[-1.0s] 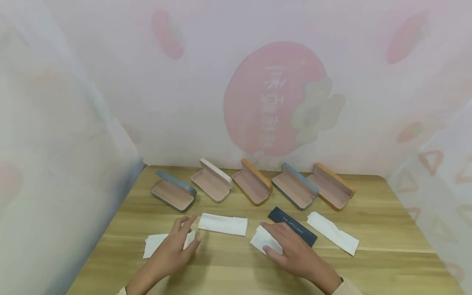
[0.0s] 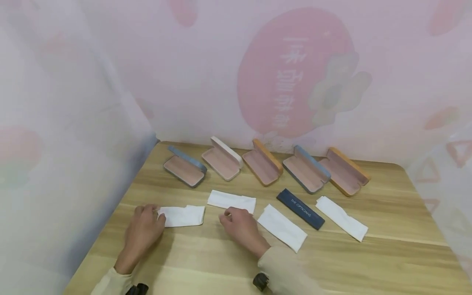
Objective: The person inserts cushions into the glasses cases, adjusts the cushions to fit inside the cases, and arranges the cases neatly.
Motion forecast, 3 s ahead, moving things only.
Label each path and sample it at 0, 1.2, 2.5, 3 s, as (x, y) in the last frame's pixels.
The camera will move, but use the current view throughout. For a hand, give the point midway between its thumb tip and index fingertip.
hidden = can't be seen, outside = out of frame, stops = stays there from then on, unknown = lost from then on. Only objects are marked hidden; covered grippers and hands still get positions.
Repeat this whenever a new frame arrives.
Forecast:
folded white tissue cushion: (181, 216) (178, 215) (181, 186) (182, 178)
left hand: (153, 210) (154, 213) (162, 176) (163, 169)
right hand: (214, 216) (192, 213) (190, 192) (192, 184)

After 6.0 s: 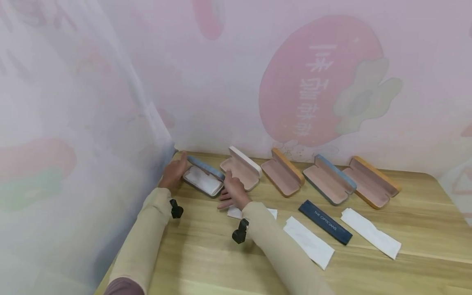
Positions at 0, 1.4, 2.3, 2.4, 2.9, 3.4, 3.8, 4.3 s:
left hand: (177, 159) (178, 168) (180, 170) (179, 171) (170, 172) (177, 185) (204, 197) (221, 205)
right hand: (220, 176) (214, 177) (212, 184) (212, 184) (214, 186) (220, 190) (235, 197) (251, 202)

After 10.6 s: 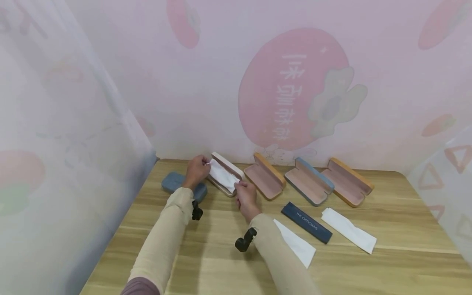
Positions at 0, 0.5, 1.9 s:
right hand: (227, 182) (225, 183) (236, 186)

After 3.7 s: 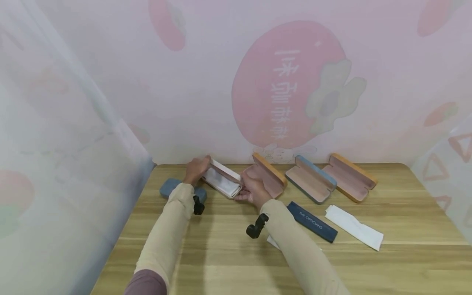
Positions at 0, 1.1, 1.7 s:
left hand: (199, 163) (190, 173) (193, 171)
right hand: (231, 176) (230, 187) (230, 188)

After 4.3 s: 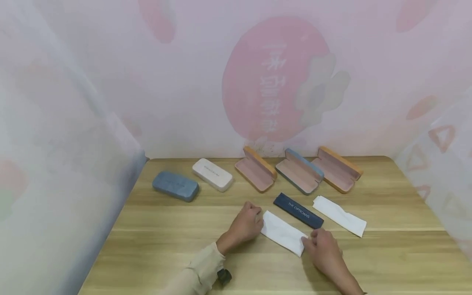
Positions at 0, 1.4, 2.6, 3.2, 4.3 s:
folded white tissue cushion: (283, 233) (287, 229) (286, 228) (282, 218) (257, 188)
left hand: (253, 213) (259, 221) (257, 219) (252, 210) (231, 178)
right hand: (297, 234) (298, 230) (297, 226) (292, 215) (265, 188)

